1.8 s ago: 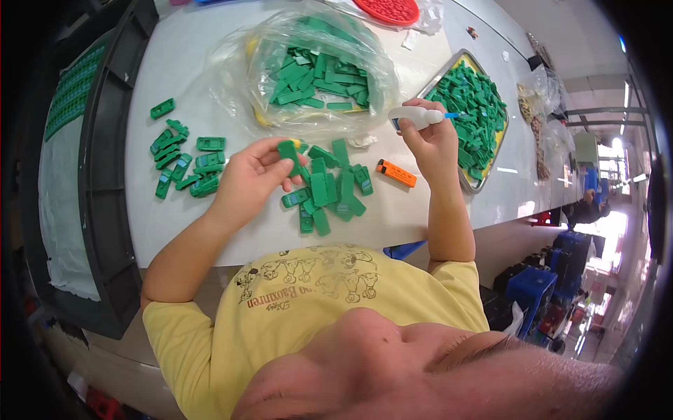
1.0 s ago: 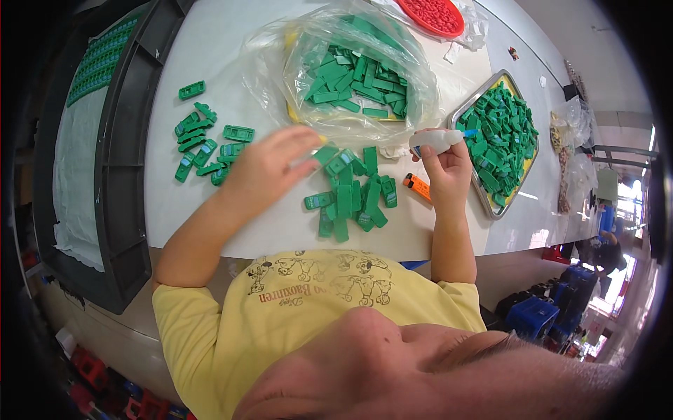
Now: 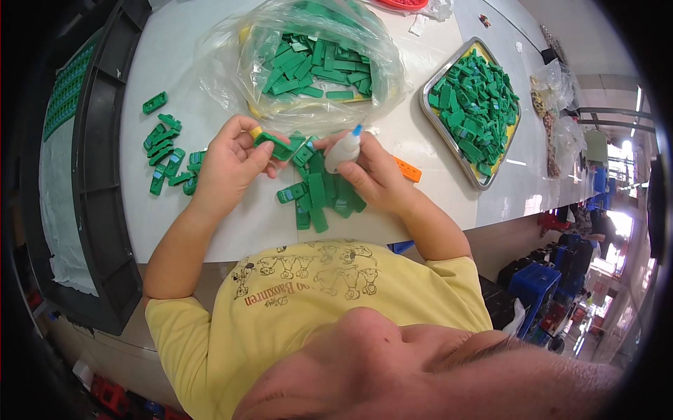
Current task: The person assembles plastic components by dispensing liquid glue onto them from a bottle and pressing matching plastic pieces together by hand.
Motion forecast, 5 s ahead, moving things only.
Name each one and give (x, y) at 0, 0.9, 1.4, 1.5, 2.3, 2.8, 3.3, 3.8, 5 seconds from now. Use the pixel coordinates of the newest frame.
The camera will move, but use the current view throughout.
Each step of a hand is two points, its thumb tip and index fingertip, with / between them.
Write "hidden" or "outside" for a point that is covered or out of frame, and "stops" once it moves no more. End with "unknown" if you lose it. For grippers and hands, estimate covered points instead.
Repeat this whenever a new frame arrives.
white glue bottle with blue tip: (343, 150) (359, 135) (361, 146) (360, 147) (349, 158) (350, 178) (378, 161) (368, 162) (360, 169)
green toy car body: (273, 145) (279, 151) (284, 148) (285, 148) (292, 155) (295, 152) (304, 152) (302, 155) (296, 147)
left hand: (269, 142)/(266, 133) (268, 141)/(285, 129) (273, 141)/(289, 123) (274, 140)/(287, 123) (283, 151)/(293, 133) (290, 147)/(295, 127) (304, 150)/(307, 127) (301, 153)/(302, 129) (296, 145)/(295, 119)
right hand: (341, 164)/(333, 137) (354, 152)/(360, 128) (352, 154)/(361, 133) (349, 153)/(359, 133) (334, 169)/(349, 143) (340, 188)/(352, 162) (365, 169)/(379, 147) (360, 164)/(373, 144) (348, 180)/(365, 153)

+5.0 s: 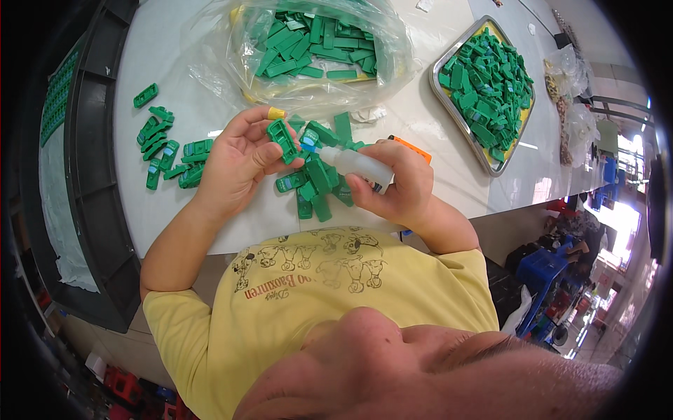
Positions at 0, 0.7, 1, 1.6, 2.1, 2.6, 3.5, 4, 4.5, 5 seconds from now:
white glue bottle with blue tip: (360, 167) (440, 92) (431, 99) stops
green toy car body: (283, 142) (264, 139) (264, 145) (252, 197) (241, 183) (271, 183) (275, 175) (292, 182) (303, 163) (298, 167)
flat green base plate: hidden hidden hidden hidden (313, 102) (324, 165) (275, 176) (292, 182) (303, 163) (298, 167)
left hand: (277, 144)/(277, 111) (249, 151)/(259, 108) (248, 160)/(257, 111) (252, 216)/(239, 173) (242, 202)/(231, 162) (271, 204)/(259, 164) (276, 191)/(268, 166) (293, 197)/(282, 175) (293, 176)/(292, 133) (282, 170)/(276, 120)
right hand: (344, 184)/(363, 152) (445, 110)/(460, 101) (443, 114)/(461, 103) (358, 67)/(355, 61) (326, 109)/(330, 85) (350, 160)/(349, 142) (293, 174)/(312, 154) (311, 175)/(324, 147) (322, 166)/(328, 142) (321, 164)/(314, 149)

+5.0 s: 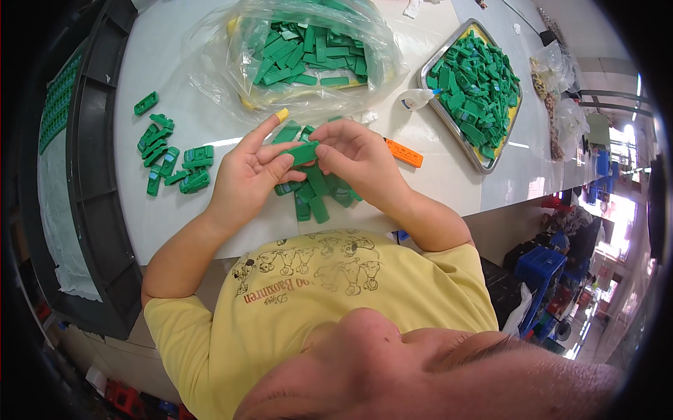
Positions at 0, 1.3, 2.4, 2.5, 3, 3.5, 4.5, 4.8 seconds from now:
green toy car body: (300, 154) (278, 164) (381, 167) (389, 171) (394, 189) (384, 186) (365, 169) (321, 151)
flat green base plate: (300, 154) (278, 164) (381, 167) (389, 171) (394, 189) (384, 186) (365, 169) (321, 151)
left hand: (286, 156)/(279, 115) (277, 165)/(272, 134) (356, 163)/(355, 150) (364, 169)/(363, 155) (373, 190)/(370, 169) (367, 189)/(364, 167) (346, 174)/(339, 147) (308, 164)/(307, 134)
right hand: (320, 150)/(314, 138) (302, 163)/(298, 149) (560, 268)/(560, 241) (551, 279)/(551, 252) (555, 294)/(558, 271) (561, 299)/(564, 282) (551, 281)/(551, 278) (401, 153)/(394, 135)

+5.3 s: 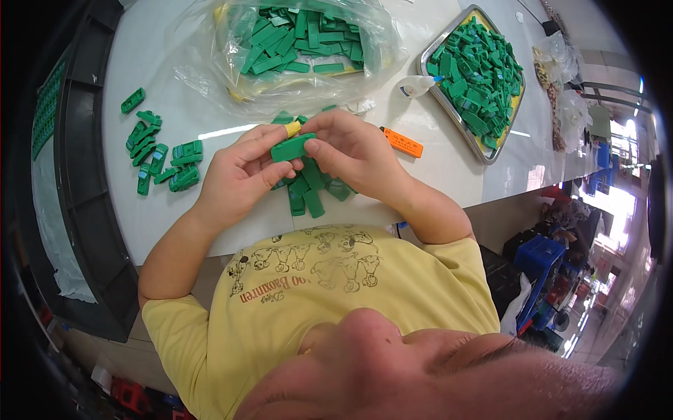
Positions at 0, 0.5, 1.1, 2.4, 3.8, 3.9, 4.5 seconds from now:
white glue bottle with blue tip: (416, 86) (416, 86) (416, 86) (430, 76) (409, 89) (408, 92) (351, 104)
green toy car body: (293, 148) (290, 141) (292, 170) stops
flat green base plate: (293, 148) (290, 141) (292, 170) stops
left hand: (285, 168)/(293, 127) (270, 150)/(284, 143) (242, 170)/(244, 149) (151, 127)/(143, 101) (227, 135)/(212, 98) (227, 136)/(214, 98) (235, 128)/(255, 112)
right hand: (312, 147)/(306, 131) (314, 140)/(302, 128) (292, 157)/(288, 143) (411, 80)/(427, 78) (440, 114)/(461, 105) (439, 116)/(461, 107) (330, 121)/(342, 89)

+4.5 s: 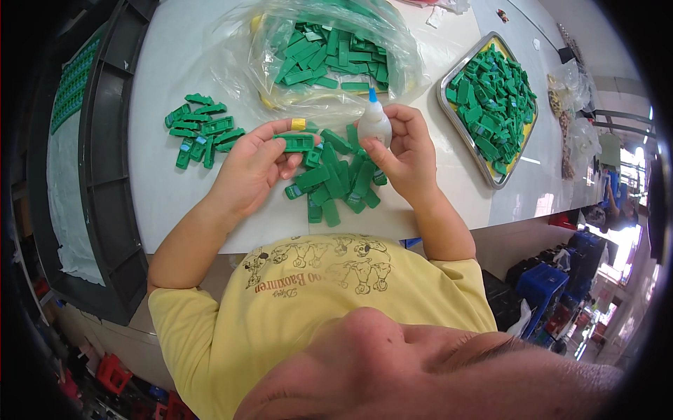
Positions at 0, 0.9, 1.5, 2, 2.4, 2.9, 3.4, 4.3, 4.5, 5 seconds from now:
white glue bottle with blue tip: (373, 124) (359, 128) (363, 131) (367, 140) (365, 142) (362, 152) (364, 162) (380, 150) (376, 154) (378, 156)
green toy car body: (294, 142) (283, 135) (287, 136) (297, 140) (299, 142) (304, 143) (308, 137) (317, 142) (315, 139) (316, 136)
left hand: (285, 138)/(302, 126) (282, 142)/(293, 131) (277, 138)/(298, 128) (288, 142)/(306, 132) (290, 145)/(307, 136) (296, 146)/(312, 137) (300, 140)/(313, 129) (312, 145)/(318, 130) (311, 144)/(318, 127) (311, 140)/(318, 124)
right hand: (366, 142)/(379, 116) (350, 144)/(361, 118) (356, 145)/(366, 118) (356, 146)/(369, 125) (354, 147)/(365, 127) (348, 161)/(363, 136) (353, 170)/(365, 145) (367, 155)/(383, 132) (370, 156)/(382, 136) (373, 157)/(383, 138)

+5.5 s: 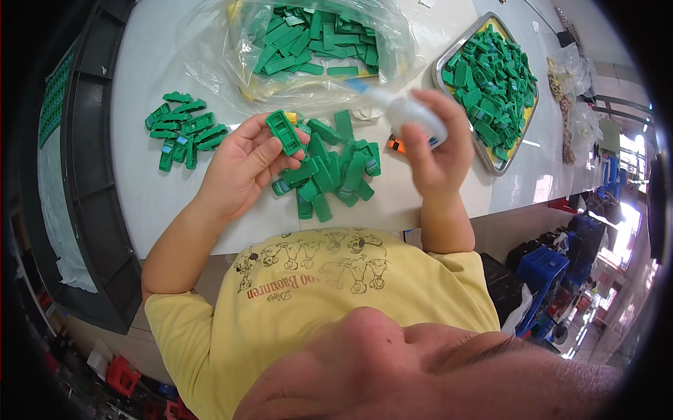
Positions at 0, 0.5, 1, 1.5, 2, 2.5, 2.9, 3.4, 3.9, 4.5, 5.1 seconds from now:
white glue bottle with blue tip: (412, 117) (444, 87) (424, 104) stops
green toy car body: (284, 132) (274, 129) (259, 162) (228, 197) (253, 185) (257, 183) (265, 182) (272, 170) (273, 169) (268, 175) (265, 177)
flat green base plate: hidden hidden hidden hidden (261, 200) (256, 187) (265, 184) (272, 170) (273, 169) (268, 175) (265, 177)
left hand: (278, 137)/(289, 116) (272, 142)/(280, 106) (265, 180)/(257, 145) (241, 214)/(225, 180) (256, 198)/(250, 170) (257, 195)/(255, 170) (265, 192)/(267, 168) (261, 177)/(262, 135) (270, 176)/(268, 138) (267, 179)/(266, 146) (264, 181)/(261, 144)
right hand: (402, 125)/(418, 101) (439, 98)/(453, 90) (342, 104)/(340, 90) (257, 79)/(250, 68) (284, 199)/(287, 167) (271, 191)/(292, 173) (279, 189)/(299, 171) (292, 177)/(307, 155) (295, 169)/(298, 156) (289, 174)/(293, 164) (285, 176)/(290, 167)

